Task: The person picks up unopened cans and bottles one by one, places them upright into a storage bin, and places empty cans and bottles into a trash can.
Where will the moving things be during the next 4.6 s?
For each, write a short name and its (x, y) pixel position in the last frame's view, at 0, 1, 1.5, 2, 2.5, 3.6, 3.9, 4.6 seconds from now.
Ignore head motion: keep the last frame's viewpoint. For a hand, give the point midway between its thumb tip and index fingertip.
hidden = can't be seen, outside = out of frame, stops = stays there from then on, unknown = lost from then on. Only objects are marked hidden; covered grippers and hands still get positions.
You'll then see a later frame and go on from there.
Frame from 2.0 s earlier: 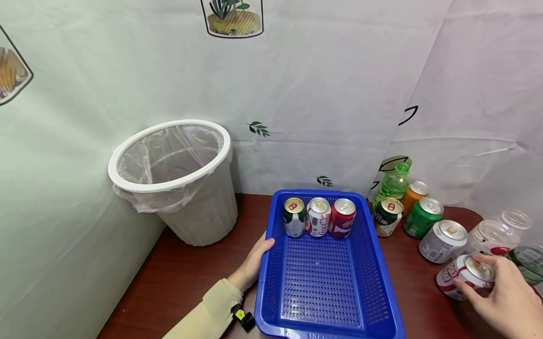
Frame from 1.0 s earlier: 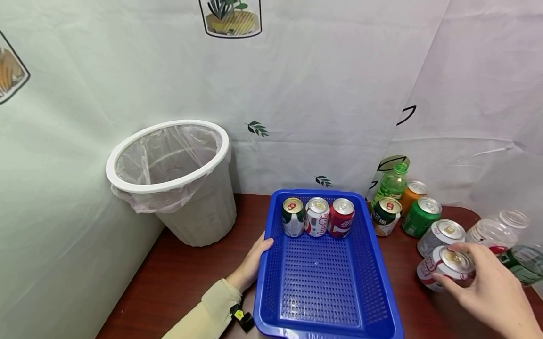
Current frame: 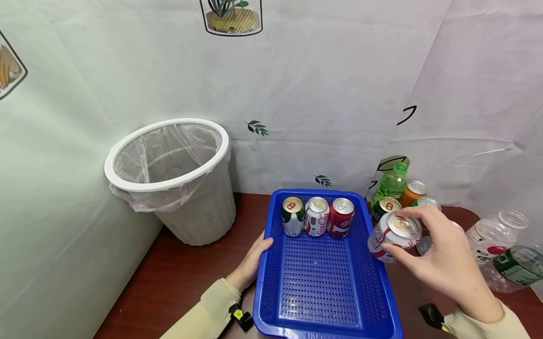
white and red soda can: (393, 236) (303, 244) (293, 243) (293, 242) (291, 240) stops
right hand: (391, 235) (295, 246) (285, 245) (291, 241) (288, 239) stops

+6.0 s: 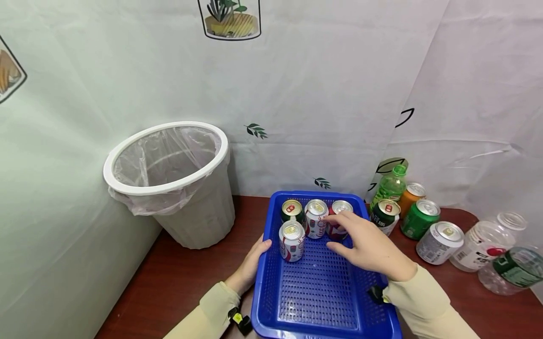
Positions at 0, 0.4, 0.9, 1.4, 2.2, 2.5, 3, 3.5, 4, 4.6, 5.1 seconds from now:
silver soda can: (439, 243) (439, 243) (439, 243) (439, 243) (429, 243) (427, 244) (421, 248) (407, 252) (402, 254) (403, 241) (399, 221)
right hand: (323, 235) (350, 228) (387, 227) (426, 227) (441, 234) (442, 234) (434, 237) (415, 246) (405, 250) (405, 239) (401, 216)

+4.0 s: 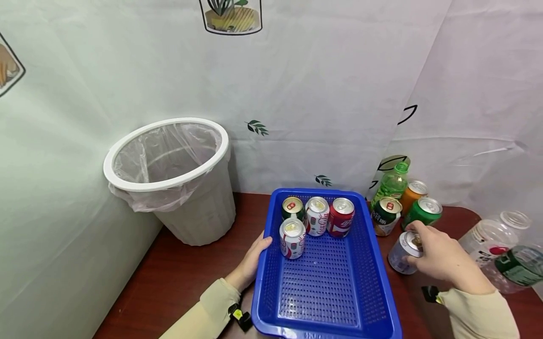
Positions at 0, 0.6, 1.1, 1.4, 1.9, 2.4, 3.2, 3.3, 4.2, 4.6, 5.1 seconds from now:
silver soda can: (405, 253) (405, 240) (401, 220) (382, 217) (347, 223) (325, 229) (318, 240) stops
right hand: (406, 248) (407, 237) (402, 214) (381, 211) (342, 216) (320, 225) (311, 238) stops

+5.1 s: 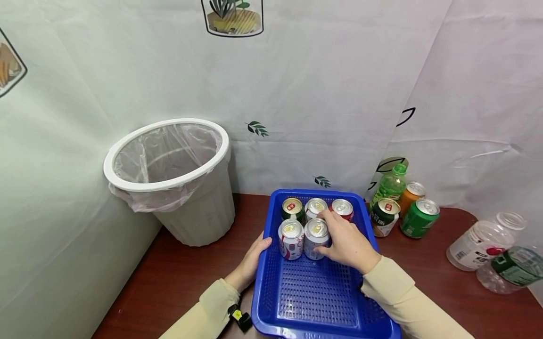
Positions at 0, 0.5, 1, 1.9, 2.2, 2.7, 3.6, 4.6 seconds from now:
dark green can with gold top: (384, 218) (384, 218) (384, 218) (384, 218) (384, 218) (379, 214) (382, 218) (389, 231)
right hand: (314, 237) (315, 237) (319, 237) (362, 215) (373, 212) (378, 209) (383, 214) (387, 227)

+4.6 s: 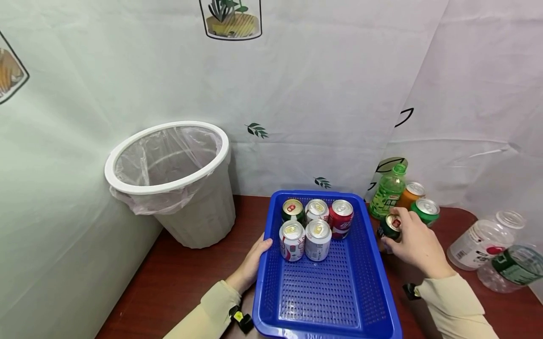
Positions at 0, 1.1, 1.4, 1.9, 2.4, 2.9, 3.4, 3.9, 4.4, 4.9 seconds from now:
dark green can with gold top: (389, 232) (396, 220) (388, 219) (361, 229) (354, 235) (347, 235) (342, 239) stops
right hand: (387, 227) (395, 217) (387, 216) (359, 225) (350, 232) (344, 233) (341, 237) (339, 240) stops

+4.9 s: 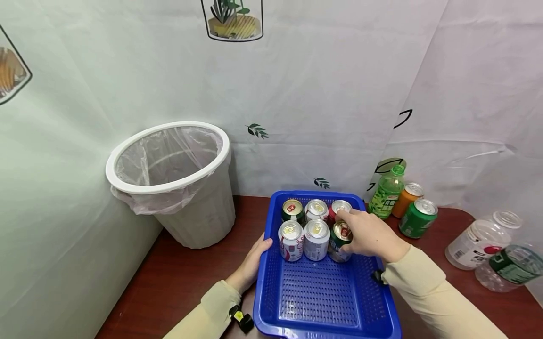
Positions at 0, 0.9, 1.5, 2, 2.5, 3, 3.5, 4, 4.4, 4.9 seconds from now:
bright green soda can: (417, 219) (417, 219) (417, 219) (415, 217) (416, 218) (416, 226) (413, 236) (413, 228) (401, 225) (357, 237)
right hand: (337, 240) (358, 221) (416, 201) (424, 209) (424, 212) (422, 219) (416, 227) (414, 219) (402, 217) (352, 228)

